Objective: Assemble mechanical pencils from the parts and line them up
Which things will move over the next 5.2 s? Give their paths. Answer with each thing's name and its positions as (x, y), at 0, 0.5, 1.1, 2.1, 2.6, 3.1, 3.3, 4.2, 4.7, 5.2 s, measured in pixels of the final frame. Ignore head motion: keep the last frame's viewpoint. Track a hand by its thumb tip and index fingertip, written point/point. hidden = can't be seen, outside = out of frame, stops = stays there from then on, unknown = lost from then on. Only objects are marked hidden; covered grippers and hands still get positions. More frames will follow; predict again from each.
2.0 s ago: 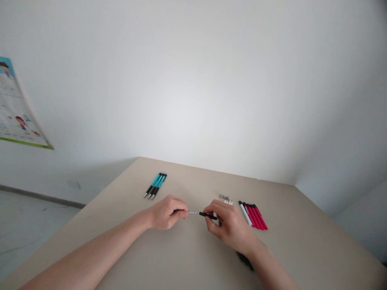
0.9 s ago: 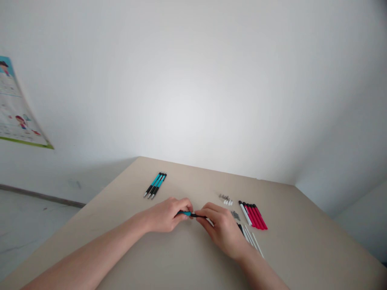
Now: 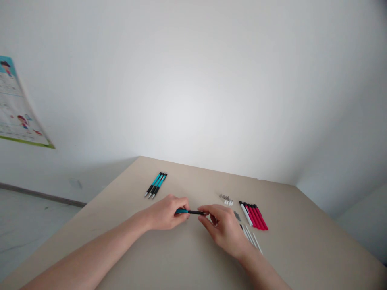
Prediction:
right hand: (202, 217)/(198, 215) (202, 216)/(199, 217) (200, 217)/(200, 218) (201, 217)/(201, 226) (200, 218)/(200, 225) (200, 217)/(203, 230) (199, 216)/(201, 227) (198, 216)/(203, 231) stops

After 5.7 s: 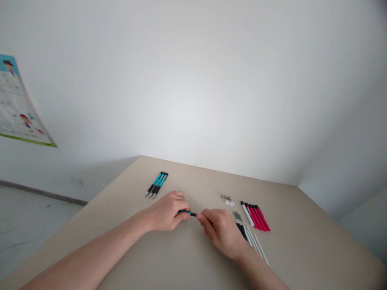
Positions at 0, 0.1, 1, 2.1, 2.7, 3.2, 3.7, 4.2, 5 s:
teal mechanical pencil barrel: (185, 212) (185, 212) (186, 212) (184, 208) (183, 208) (185, 200) (186, 204) (187, 206) (190, 209)
thin black pencil tube: (194, 214) (194, 214) (195, 214) (195, 210) (195, 211) (195, 201) (195, 205) (196, 208) (196, 209)
black rubber grip sleeve: hidden hidden hidden (222, 225) (223, 228) (216, 206) (213, 208) (210, 210) (205, 211)
left hand: (189, 215)/(186, 218) (189, 216)/(186, 215) (188, 214)/(185, 215) (188, 210)/(181, 217) (186, 211)/(180, 217) (185, 202)/(184, 209) (186, 204)/(185, 209) (187, 207)/(187, 210) (191, 211)/(186, 216)
right hand: (199, 216)/(206, 230) (200, 215)/(206, 230) (199, 216)/(207, 231) (228, 196)/(229, 204) (224, 217)/(225, 222) (217, 199)/(215, 207) (209, 208)/(210, 208) (207, 211)/(207, 211) (199, 212)/(198, 214)

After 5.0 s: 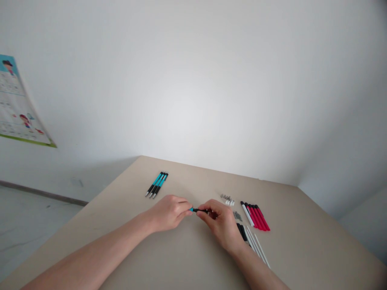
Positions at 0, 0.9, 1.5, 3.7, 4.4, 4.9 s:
teal mechanical pencil barrel: (190, 209) (192, 209) (189, 209) (184, 200) (189, 202) (183, 195)
black rubber grip sleeve: (205, 211) (203, 212) (196, 211) (192, 203) (197, 203) (192, 192)
left hand: (191, 211)/(186, 216) (191, 210)/(187, 213) (188, 210)/(183, 215) (184, 201)/(184, 203) (193, 205)/(191, 209) (190, 194)/(183, 202)
right hand: (199, 212)/(198, 214) (197, 210)/(194, 216) (198, 211)/(195, 216) (247, 260)/(236, 247) (240, 196)/(235, 196) (234, 195)/(231, 194)

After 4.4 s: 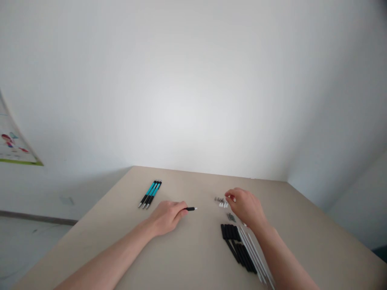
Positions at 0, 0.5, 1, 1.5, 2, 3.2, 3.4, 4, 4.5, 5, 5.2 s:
teal mechanical pencil barrel: (183, 209) (176, 202) (175, 204) (176, 205) (176, 206) hidden hidden (177, 209) stops
black rubber grip sleeve: (190, 209) (185, 198) (186, 201) (186, 203) (187, 204) (185, 200) (186, 203) (186, 207) (187, 207) stops
silver cone pencil tip: hidden hidden (213, 196) (203, 199) (197, 203) (196, 203) (197, 203) (195, 207) (193, 208) stops
left hand: (186, 211)/(185, 215) (183, 201)/(177, 209) (184, 203)/(178, 212) (184, 205)/(180, 213) (184, 206)/(181, 212) (185, 202)/(182, 210) (186, 203)/(179, 212) (185, 210)/(181, 216) (183, 211)/(185, 214) stops
right hand: (230, 197)/(226, 198) (225, 197)/(222, 197) (216, 200)/(211, 198) (207, 198)/(203, 199) (200, 204)/(197, 205) (201, 204)/(198, 206) (201, 204)/(199, 206) (199, 208)/(196, 210) (195, 209)/(192, 209) (195, 211)/(192, 212) (195, 210)/(194, 215)

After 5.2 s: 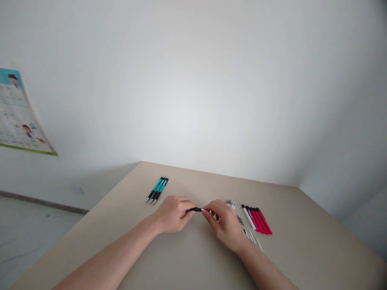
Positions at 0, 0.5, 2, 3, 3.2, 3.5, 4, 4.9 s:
teal mechanical pencil barrel: (187, 210) (187, 213) (193, 197) stops
black rubber grip sleeve: (197, 209) (196, 212) (207, 200) stops
left hand: (193, 211)/(196, 214) (194, 214)/(196, 216) (186, 188)/(185, 195) (186, 187)/(186, 194) (187, 188)/(187, 195) (189, 190)/(188, 196) (187, 188)/(187, 191) (186, 190)/(187, 190)
right hand: (205, 211)/(204, 216) (203, 212)/(206, 224) (215, 200)/(216, 214) (213, 202)/(212, 206) (211, 203)/(210, 210) (212, 203)/(212, 215) (213, 201)/(214, 213) (211, 204)/(213, 216)

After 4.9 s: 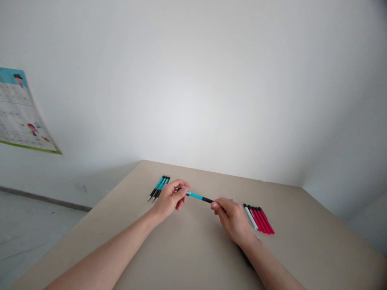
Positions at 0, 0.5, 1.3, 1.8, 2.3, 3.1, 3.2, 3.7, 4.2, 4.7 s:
teal mechanical pencil barrel: (194, 195) (194, 193) (194, 197) (190, 201) (191, 203) (193, 205) (193, 205) (197, 202) (158, 172) (155, 178)
black rubber grip sleeve: (207, 200) (207, 199) (207, 202) (196, 218) (191, 222) (191, 225) (192, 225) (196, 221) hidden hidden
left hand: (189, 189)/(189, 188) (188, 185)/(185, 188) (189, 190)/(187, 189) (191, 186)/(183, 182) (195, 194)/(192, 183) (197, 197)/(195, 182) (197, 196)/(194, 181) (202, 202)/(198, 205) (158, 174)/(159, 177) (153, 179)/(154, 181)
right hand: (213, 203)/(216, 214) (212, 203)/(216, 215) (212, 205)/(219, 220) (194, 226)/(210, 240) (198, 220)/(207, 236) (195, 226)/(202, 241) (195, 226)/(202, 241) (197, 221)/(203, 235) (197, 220)/(198, 230) (199, 220)/(199, 231)

